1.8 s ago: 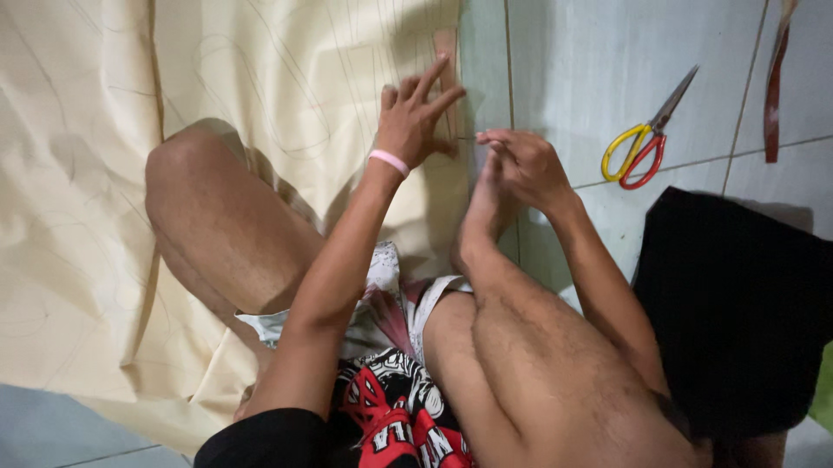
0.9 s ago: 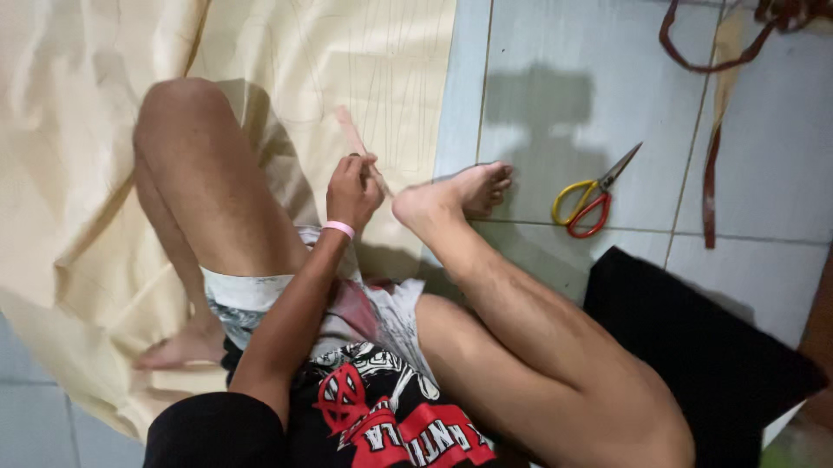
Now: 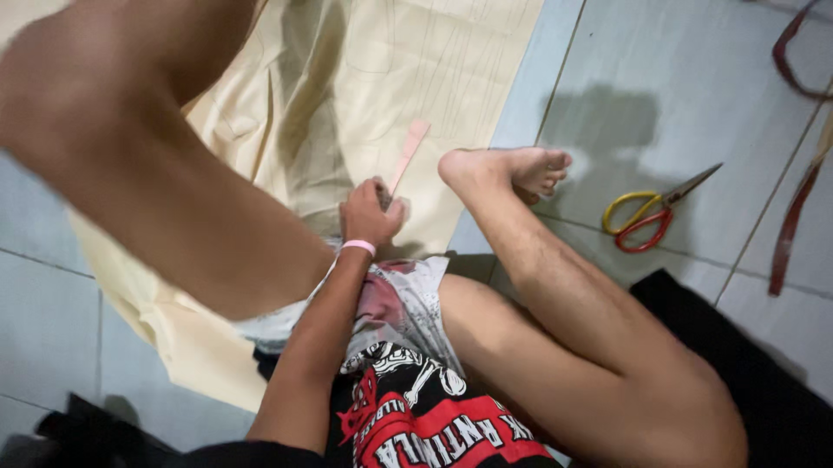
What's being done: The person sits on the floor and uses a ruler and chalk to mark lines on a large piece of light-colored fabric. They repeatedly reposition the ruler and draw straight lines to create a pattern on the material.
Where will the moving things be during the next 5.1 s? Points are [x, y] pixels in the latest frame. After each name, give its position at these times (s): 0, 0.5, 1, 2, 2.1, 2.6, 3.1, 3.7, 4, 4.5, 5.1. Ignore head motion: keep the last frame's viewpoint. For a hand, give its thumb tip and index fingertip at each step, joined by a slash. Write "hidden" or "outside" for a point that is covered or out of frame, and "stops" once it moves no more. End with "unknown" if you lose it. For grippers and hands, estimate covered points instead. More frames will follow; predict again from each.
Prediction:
pink tapered template strip (ruler): [401, 169] [374, 166] [403, 166] [418, 207] [420, 208] [425, 210] [420, 209] [420, 210] [419, 211] [430, 213] [432, 206]
left hand: [398, 200]/[380, 186] [389, 204]/[384, 167] [404, 180]/[403, 160] [409, 237]/[403, 185] [411, 248]/[412, 190] [406, 237]/[426, 158] [406, 240]/[420, 161] [405, 261]/[417, 181] [404, 263]/[418, 182] [429, 257]/[443, 223] [438, 260]/[442, 211]
right hand: [527, 73]/[535, 62] outside outside [416, 270]/[424, 232] [416, 276]/[420, 240] [410, 279]/[425, 237] [410, 277]/[422, 235] [412, 276]/[422, 233] [411, 277]/[422, 235] [461, 219]/[462, 204] [423, 269]/[419, 260]

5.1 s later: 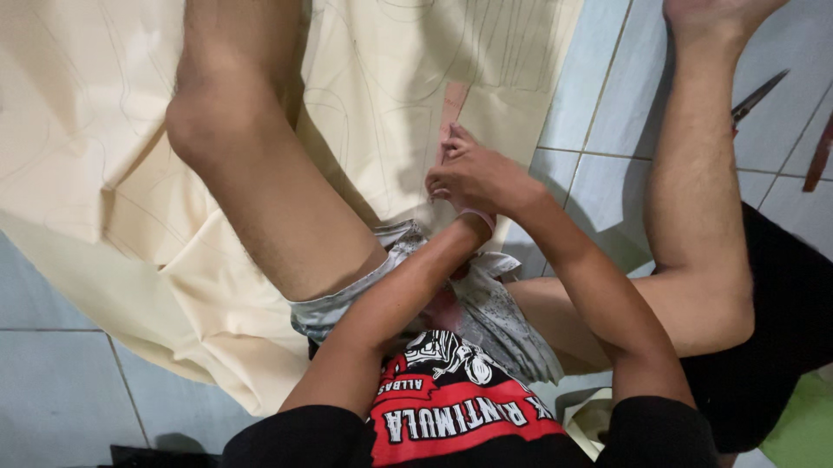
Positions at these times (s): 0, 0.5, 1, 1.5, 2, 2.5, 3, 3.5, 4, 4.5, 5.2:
pink tapered template strip (ruler): [445, 131] [452, 130] [439, 134] [439, 131] [436, 136] [434, 133] [433, 140] [422, 132] [448, 140] [444, 151] [441, 149]
thin marking pen: hidden [479, 90] [453, 151] [432, 203] [437, 198] [438, 188] [436, 187] [479, 149] hidden hidden hidden
left hand: [449, 192]/[455, 138] [477, 155]/[473, 139] [423, 190]/[442, 117] [422, 190]/[442, 116] [420, 194]/[435, 123] [420, 197]/[435, 116] [419, 194]/[433, 122] [412, 143]/[425, 124] [448, 170]/[438, 129] [423, 185]/[446, 118] [419, 189]/[446, 121]
right hand: [440, 200]/[436, 191] [491, 91]/[483, 85] [470, 143]/[463, 137] [450, 221]/[437, 214] [452, 205]/[446, 200] [450, 195]/[446, 190] [449, 190]/[446, 186] [503, 153]/[492, 150] [480, 180]/[486, 165] [437, 215]/[449, 165] [433, 211]/[444, 167]

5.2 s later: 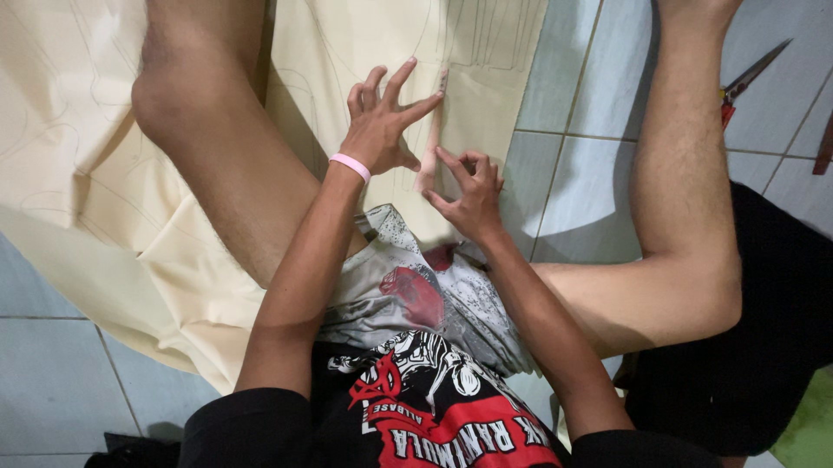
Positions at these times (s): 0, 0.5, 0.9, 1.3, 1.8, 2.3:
left hand: [411, 173]/[440, 100] [413, 172]/[438, 98] [413, 173]/[435, 100] [412, 178]/[434, 98] [414, 173]/[434, 99] [439, 159]/[451, 121]
right hand: [426, 197]/[438, 150] [426, 197]/[439, 150] [425, 195]/[438, 148] [425, 195]/[436, 149] [426, 186]/[443, 144] [426, 181]/[417, 169]

